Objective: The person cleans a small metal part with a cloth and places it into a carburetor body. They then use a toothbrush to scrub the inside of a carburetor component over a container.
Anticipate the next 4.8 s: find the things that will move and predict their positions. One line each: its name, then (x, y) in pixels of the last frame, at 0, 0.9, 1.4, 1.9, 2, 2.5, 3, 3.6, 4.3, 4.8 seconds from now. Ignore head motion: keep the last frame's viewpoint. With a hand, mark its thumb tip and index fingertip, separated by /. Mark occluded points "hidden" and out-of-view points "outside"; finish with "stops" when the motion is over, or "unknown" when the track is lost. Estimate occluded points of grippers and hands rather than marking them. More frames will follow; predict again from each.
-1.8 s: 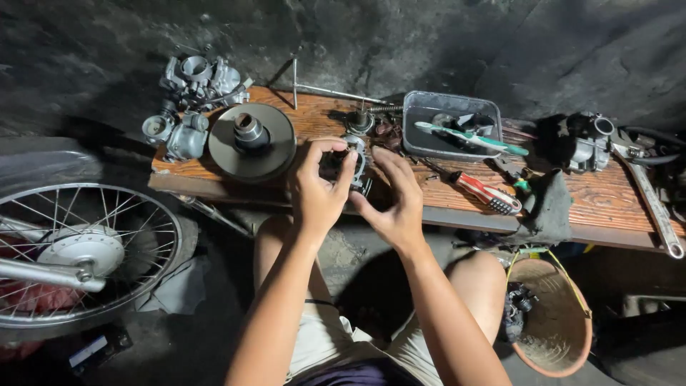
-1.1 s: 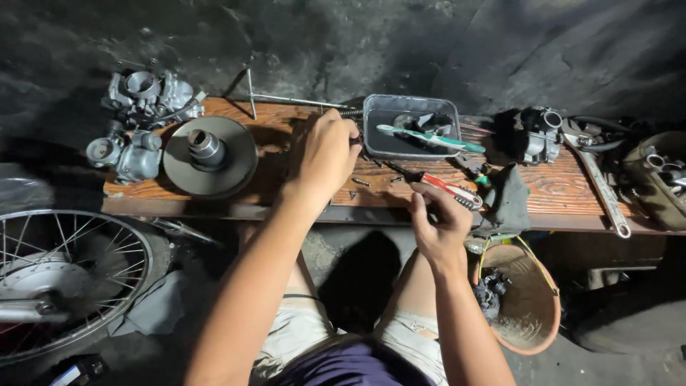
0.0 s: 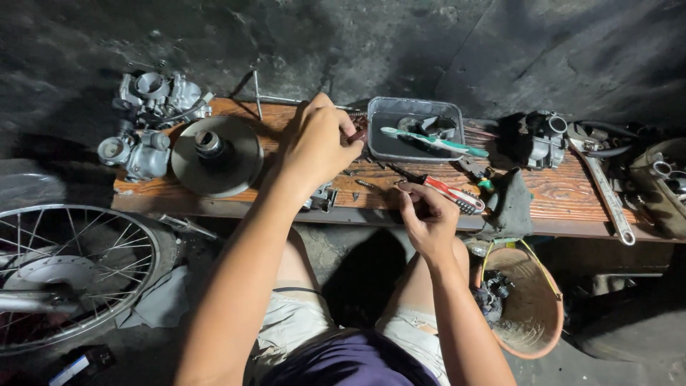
reddish-brown carburetor float: (358, 127) (390, 122) (402, 115) (404, 115) (401, 115) (406, 112) (414, 118) (465, 157) (537, 211) (547, 257)
green and white toothbrush: (435, 142) (436, 153) (440, 136) (443, 146) (448, 135) (439, 149) (431, 145) stops
dark grey cloth: (510, 206) (510, 206) (510, 206) (510, 206) (510, 206) (510, 206) (507, 204) (493, 178) (526, 227) (519, 223)
left hand: (357, 145)/(350, 136) (395, 128)/(397, 111) (393, 119)/(399, 103) (402, 115)/(399, 100) (400, 115)/(397, 99) (409, 123)/(398, 95) (416, 130)/(411, 98) (509, 196)/(515, 152) (539, 234)/(538, 191) (548, 283)/(547, 230)
right hand: (400, 193)/(399, 186) (437, 157)/(442, 145) (456, 148)/(454, 147) (451, 154)/(458, 148) (460, 152)/(467, 142) (446, 151)/(449, 138) (534, 196)/(542, 188) (523, 189)/(528, 173) (593, 221)/(563, 224) (550, 217)/(552, 214)

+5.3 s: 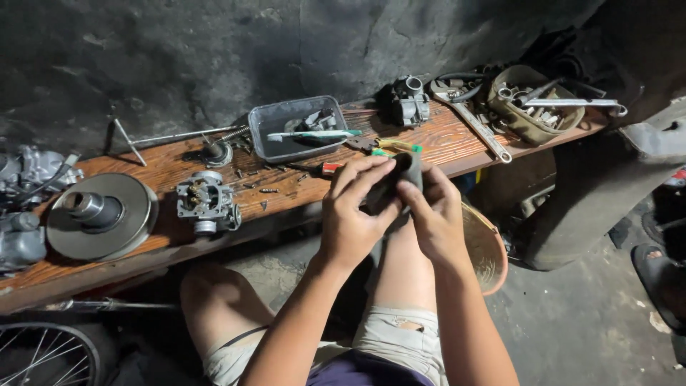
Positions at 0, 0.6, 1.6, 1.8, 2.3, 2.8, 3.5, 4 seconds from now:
reddish-brown carburetor float: (405, 185) (392, 181) hidden hidden (341, 209) hidden hidden (321, 191)
dark grey cloth: (399, 188) (375, 200) (342, 226) (339, 231) (339, 236) (327, 219) (324, 201) (327, 230)
left hand: (400, 195)/(394, 162) (347, 200)/(354, 190) (339, 207)/(333, 197) (337, 213)/(328, 187) (334, 229)/(334, 229) (329, 210)/(320, 201) (326, 209)/(318, 210) (307, 199)/(303, 201)
right hand: (399, 182)/(400, 168) (414, 164)/(386, 170) (337, 209)/(336, 187) (346, 196)/(342, 185) (357, 182)/(336, 194) (344, 192)/(337, 199) (332, 196)/(331, 184) (338, 192)/(327, 192)

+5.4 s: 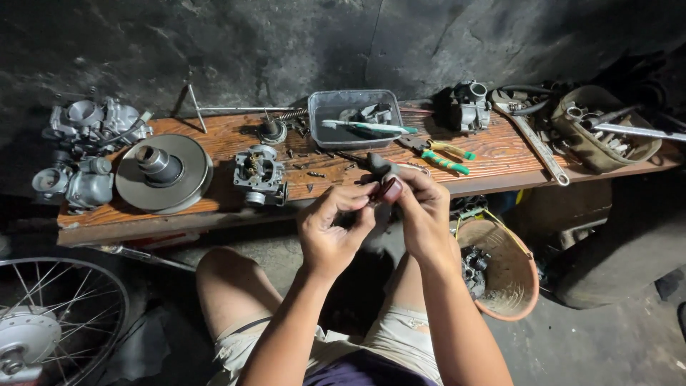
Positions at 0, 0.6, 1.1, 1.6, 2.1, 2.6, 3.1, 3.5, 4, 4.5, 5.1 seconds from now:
reddish-brown carburetor float: (386, 191) (383, 197) (380, 202) (373, 193) (379, 197) (374, 196) (369, 192) (371, 194) (367, 189) (362, 187) (373, 194)
dark grey cloth: (381, 182) (380, 210) (379, 196) (383, 192) (383, 193) (382, 202) (381, 199) (373, 218) (379, 218) (372, 216) (365, 219)
left hand: (373, 204)/(368, 206) (362, 196)/(365, 193) (363, 194)/(367, 192) (377, 207)/(368, 176) (382, 213)/(374, 182) (375, 212)/(368, 185) (368, 207)/(361, 182) (371, 210)/(361, 186) (370, 205)/(362, 180) (351, 195)/(347, 183) (361, 194)/(355, 182)
right hand: (393, 179)/(386, 176) (374, 200)/(383, 193) (386, 189)/(383, 186) (379, 190)/(386, 184) (383, 188)/(387, 180) (394, 187)/(395, 180) (392, 183)/(392, 177) (377, 188)/(379, 181) (367, 198)/(366, 195) (392, 190)/(389, 188) (383, 189)/(374, 175)

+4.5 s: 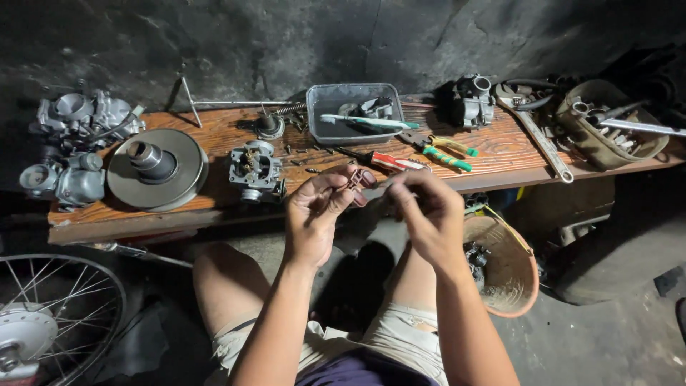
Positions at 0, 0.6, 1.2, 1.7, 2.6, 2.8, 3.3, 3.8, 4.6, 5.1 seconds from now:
open silver carburetor body: (255, 170) (255, 170) (255, 170) (255, 170) (255, 170) (255, 170) (255, 170) (255, 170) (225, 179) (233, 176)
reddish-brown carburetor float: (361, 184) (373, 191) (409, 172) (440, 160) (486, 143) (469, 142) (477, 135) (425, 142) (364, 150) (360, 152)
dark grey cloth: (372, 214) (364, 218) (370, 215) (387, 190) (461, 140) (451, 167) (448, 161) stops
left hand: (350, 192)/(346, 180) (361, 192)/(355, 179) (362, 194)/(361, 190) (397, 181)/(398, 170) (471, 138)/(463, 118) (451, 140)/(450, 130) (442, 160)/(452, 130) (286, 177)/(238, 148) (242, 190)/(179, 161) (260, 178)/(196, 151)
right hand: (393, 187)/(390, 186) (384, 187)/(374, 172) (425, 168)/(426, 172) (410, 176)/(414, 169) (506, 139)/(501, 144) (477, 138)/(481, 144) (489, 140)/(488, 143) (436, 144)/(435, 146) (378, 153)/(379, 155) (376, 152)/(374, 156)

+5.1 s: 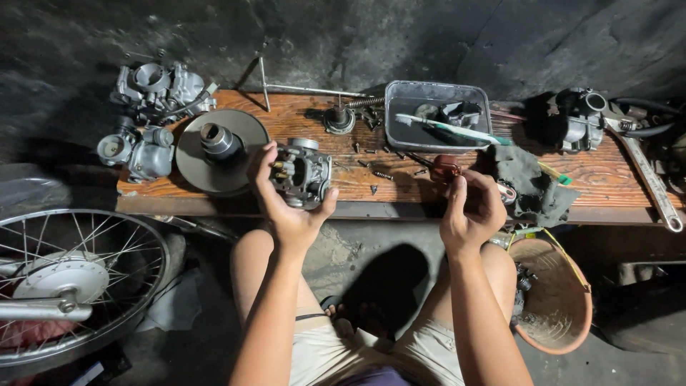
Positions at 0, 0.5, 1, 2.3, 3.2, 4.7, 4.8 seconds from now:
open silver carburetor body: (301, 175) (315, 170) stops
reddish-brown carburetor float: (446, 169) (443, 171) (445, 173) (585, 232) hidden hidden hidden
dark grey cloth: (528, 186) (528, 186) (528, 186) (528, 186) (534, 184) (547, 187) (547, 188)
left hand: (337, 187)/(275, 149) (359, 191)/(318, 139) (363, 150)/(359, 154) (549, 189)/(557, 186) (564, 200)/(578, 195) (582, 182)/(572, 177) (579, 177)/(567, 175)
right hand: (465, 173)/(462, 176) (463, 175)/(461, 176) (463, 176)/(461, 177) (612, 223)/(588, 219) (574, 197)/(571, 194) (587, 187)/(584, 180) (589, 185)/(582, 177)

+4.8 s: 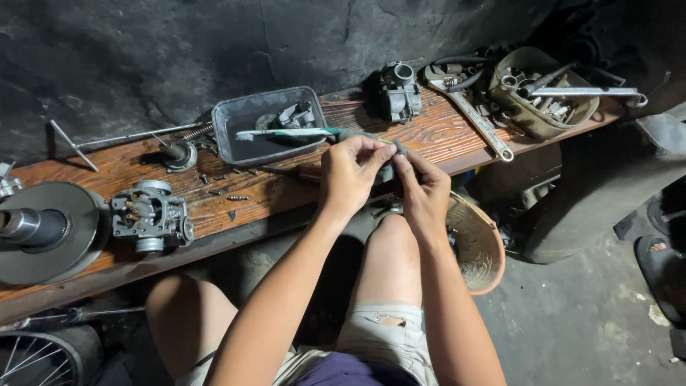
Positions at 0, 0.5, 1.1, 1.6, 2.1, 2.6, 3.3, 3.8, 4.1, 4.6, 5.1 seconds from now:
reddish-brown carburetor float: hidden (423, 159) (226, 199) (104, 230) (99, 234) (209, 268) hidden hidden hidden hidden hidden
thin metal float pin: hidden (346, 167) (193, 197) (37, 227) (37, 231) (138, 237) (249, 243) (273, 204) (281, 201) (286, 197) (278, 199)
left hand: (392, 146)/(386, 146) (355, 167)/(346, 155) (76, 235)/(66, 222) (44, 230)/(51, 224) (47, 233)/(52, 230) (161, 281)/(155, 284) (243, 250)/(242, 244) (229, 211)/(227, 205) (221, 181)/(218, 185) (235, 175)/(207, 144) (233, 162)/(216, 145)
right hand: (394, 152)/(388, 147) (418, 162)/(433, 136) (223, 217)/(231, 169) (106, 250)/(113, 206) (105, 249)/(109, 217) (213, 266)/(204, 251) (259, 243)/(256, 249) (284, 211)/(287, 208) (290, 211)/(296, 203) (295, 208)/(298, 200) (295, 197)/(284, 186)

